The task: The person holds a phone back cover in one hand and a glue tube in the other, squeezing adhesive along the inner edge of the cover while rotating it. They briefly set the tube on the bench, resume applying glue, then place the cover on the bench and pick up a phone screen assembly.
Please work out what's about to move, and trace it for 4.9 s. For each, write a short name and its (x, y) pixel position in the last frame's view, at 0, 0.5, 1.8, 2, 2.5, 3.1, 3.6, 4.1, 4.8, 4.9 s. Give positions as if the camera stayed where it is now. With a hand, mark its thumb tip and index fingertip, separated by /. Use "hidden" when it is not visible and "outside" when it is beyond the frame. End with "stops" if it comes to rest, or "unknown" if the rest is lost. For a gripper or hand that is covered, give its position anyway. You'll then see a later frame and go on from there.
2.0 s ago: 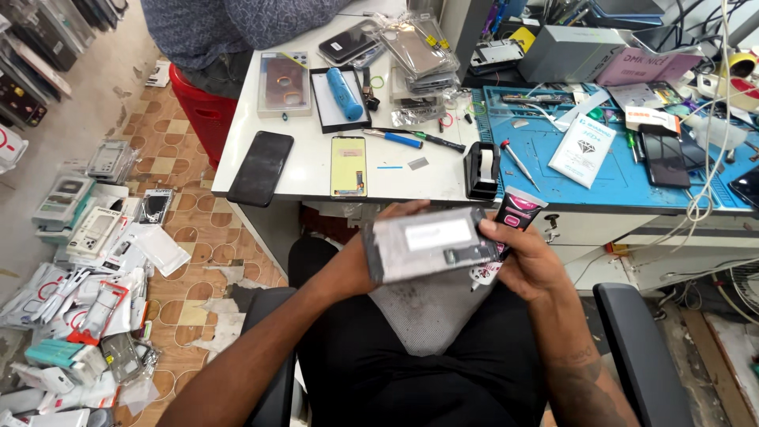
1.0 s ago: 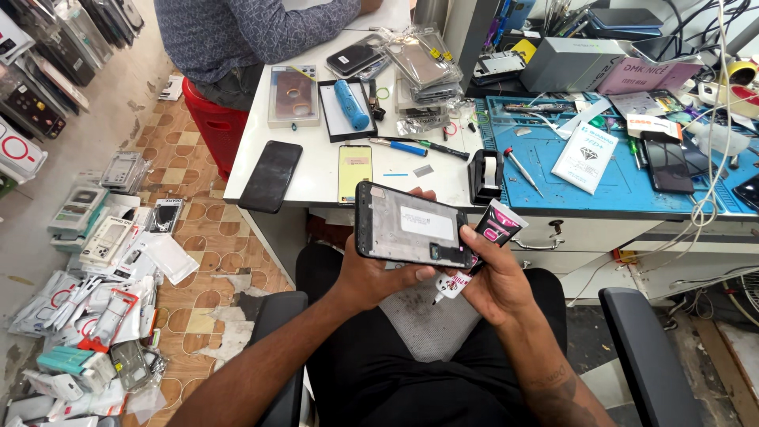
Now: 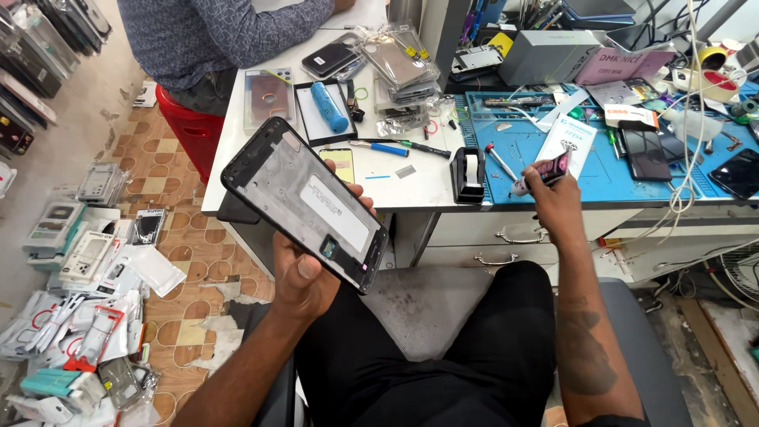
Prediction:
black phone frame with gray inner plate: (306, 204) (202, 83) (274, 222) (293, 234) (307, 246) (307, 241) (316, 245) (311, 244) (310, 241) (309, 238)
white, black and pink glue tube: (543, 174) (549, 184) (474, 312) (470, 294) (472, 300) (485, 311) (489, 331) (491, 340) stops
left hand: (313, 261)/(326, 166) (221, 213)/(288, 63) (271, 373)/(365, 143) (298, 390)/(382, 156) (306, 402)/(395, 163) (317, 391)/(381, 151) (320, 398)/(379, 150) (317, 402)/(378, 150) (315, 400)/(380, 151) (317, 392)/(378, 149)
right hand: (523, 161)/(523, 166) (531, 167)/(530, 166) (522, 302)/(503, 297) (498, 265)/(478, 274) (497, 272)/(474, 273) (525, 301)/(507, 292) (525, 332)/(519, 306) (521, 344)/(522, 315) (531, 342)/(533, 313) (525, 348)/(517, 320)

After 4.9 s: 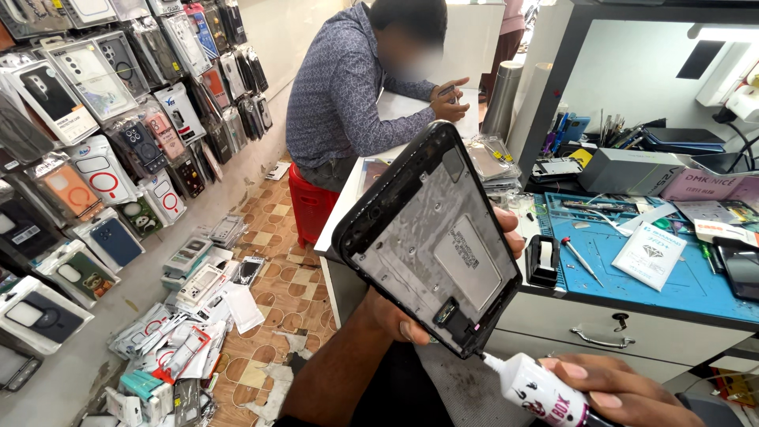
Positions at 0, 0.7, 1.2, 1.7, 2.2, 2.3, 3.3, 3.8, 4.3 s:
white, black and pink glue tube: (572, 406) (583, 403) (573, 409) (590, 402) (592, 401) (601, 396) (591, 402) (603, 393) (613, 386)
left hand: (425, 330)/(480, 198) (428, 334)/(485, 200) (425, 333)/(484, 203) (428, 337)/(484, 204) (430, 335)/(488, 206) (431, 340)/(496, 213) (430, 339)/(489, 209) stops
right hand: (603, 421)/(592, 383) (604, 425)/(611, 381) outside/(591, 385) (587, 426)/(601, 379) (595, 425)/(606, 379) (595, 406)/(617, 360) (589, 420)/(612, 381) (604, 408)/(627, 364) (600, 408)/(615, 358)

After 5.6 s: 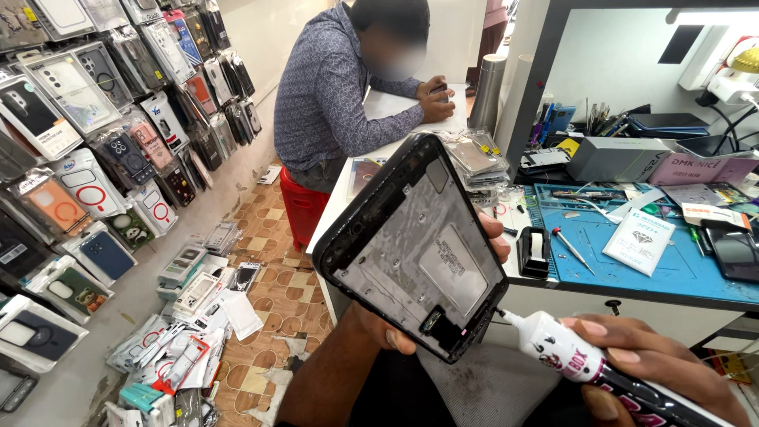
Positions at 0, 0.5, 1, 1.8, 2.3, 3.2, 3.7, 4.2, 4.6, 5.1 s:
black phone frame with gray inner plate: (413, 246) (411, 245) (410, 247) (413, 247) (413, 248) (442, 180) (479, 177) (491, 179) (504, 190) (517, 213)
white, black and pink glue tube: (605, 376) (611, 371) (617, 370) (621, 364) (620, 362) (672, 268) (628, 271) (631, 270) (656, 334) (628, 394)
left hand: (411, 340)/(463, 202) (411, 342)/(459, 201) (413, 341)/(461, 205) (414, 343)/(462, 201) (412, 343)/(462, 204) (396, 197)/(460, 164) (438, 176)/(497, 181) (449, 172)/(502, 172) (461, 191)/(514, 177) (467, 220)/(523, 191)
right hand: (587, 379)/(611, 333) (589, 373)/(615, 338) (597, 364)/(629, 332) (601, 358)/(638, 327) (600, 356)/(637, 331) (654, 248)/(657, 250) (609, 262)/(617, 265) (611, 259)/(617, 253) (636, 335)/(643, 315) (623, 406)/(642, 354)

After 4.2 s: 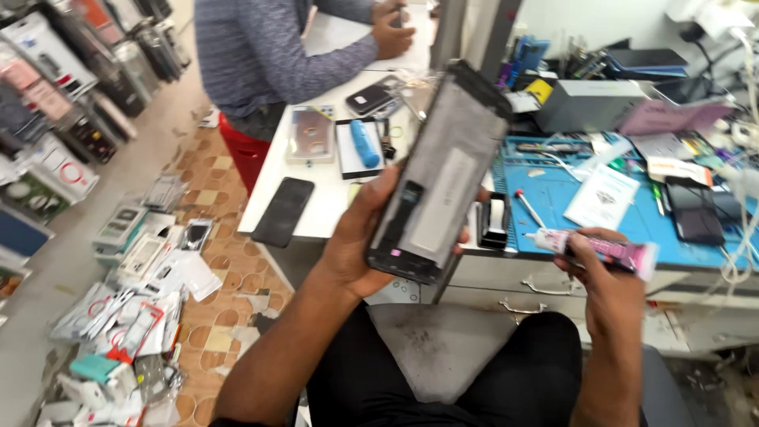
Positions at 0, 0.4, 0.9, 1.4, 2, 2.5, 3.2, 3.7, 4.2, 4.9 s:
black phone frame with gray inner plate: (440, 173) (452, 203) (466, 246) (479, 252) (482, 254) (482, 257) (488, 266) (495, 270) stops
white, black and pink glue tube: (595, 250) (620, 355) outside (581, 424) outside outside outside outside outside (594, 421)
left hand: (380, 169)/(457, 157) (389, 214)/(468, 175) (392, 273)/(479, 200) (408, 284)/(487, 205) (410, 287)/(488, 207) (411, 290)/(490, 212) (422, 298)/(500, 218) (441, 299)/(502, 221) stops
right hand: (576, 238)/(582, 229) (598, 355)/(608, 329) outside/(604, 391) outside/(599, 397) outside/(591, 409) outside/(585, 399) outside/(591, 404) outside/(588, 411) outside/(592, 405) outside/(595, 395)

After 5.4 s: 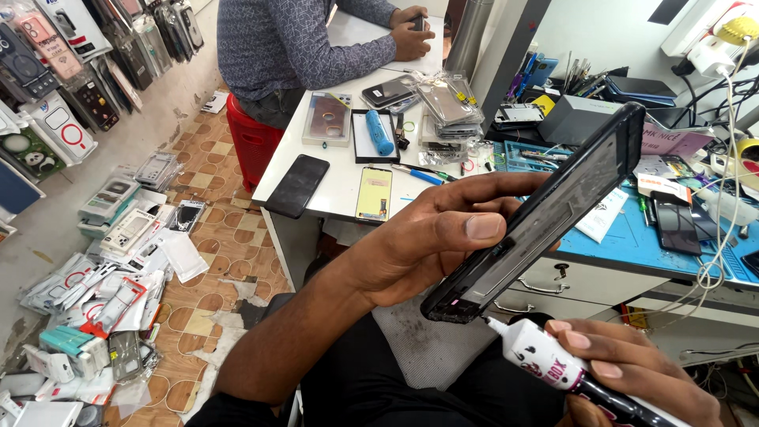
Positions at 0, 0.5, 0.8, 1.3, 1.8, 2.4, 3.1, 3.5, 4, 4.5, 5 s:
black phone frame with gray inner plate: (535, 216) (537, 217) (536, 215) (534, 217) (491, 214) (413, 352) (406, 298) (391, 291) (387, 298) (385, 292) (386, 291)
white, black and pink glue tube: (588, 383) (603, 373) (604, 371) (604, 372) (651, 360) (583, 360) (530, 321) (498, 330) (469, 346) (467, 348) (461, 342)
left hand: (486, 223)/(540, 184) (498, 225)/(543, 186) (498, 221)/(543, 182) (490, 221)/(538, 187) (446, 203)/(509, 185) (358, 286)/(438, 293) (386, 271)/(425, 270) (367, 272)/(406, 273) (369, 279)/(401, 284) (373, 274)/(401, 278) (374, 273)/(403, 277)
right hand: (596, 399)/(597, 359) (608, 393)/(611, 351) (609, 391)/(613, 349) (590, 391)/(614, 350) (630, 357)/(654, 337) (574, 367)/(567, 351) (536, 322)/(521, 321) (488, 333)/(484, 330) (458, 358)/(459, 333) (452, 364)/(454, 335) (445, 356)/(450, 328)

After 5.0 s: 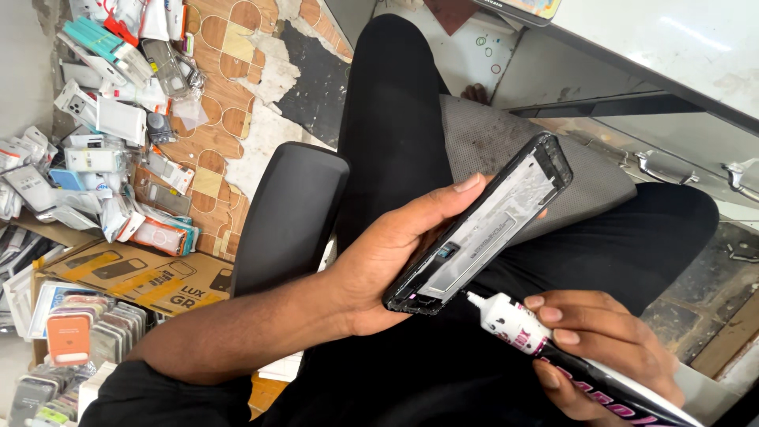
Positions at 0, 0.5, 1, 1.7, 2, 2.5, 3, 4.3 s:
white, black and pink glue tube: (574, 363) (575, 359) (577, 358) (587, 355) (589, 355) (587, 357) (594, 352) (596, 354)
left hand: (468, 182)/(524, 196) (470, 183)/(523, 198) (470, 182)/(522, 198) (469, 185)/(517, 203) (469, 186)/(518, 204) (468, 190)/(513, 208) stops
right hand: (533, 353)/(567, 331) (534, 346)/(567, 325) (539, 343)/(573, 322) (547, 345)/(576, 323) (547, 345)/(580, 324) (550, 349)/(582, 326) (551, 336)/(583, 318) (558, 344)/(591, 322)

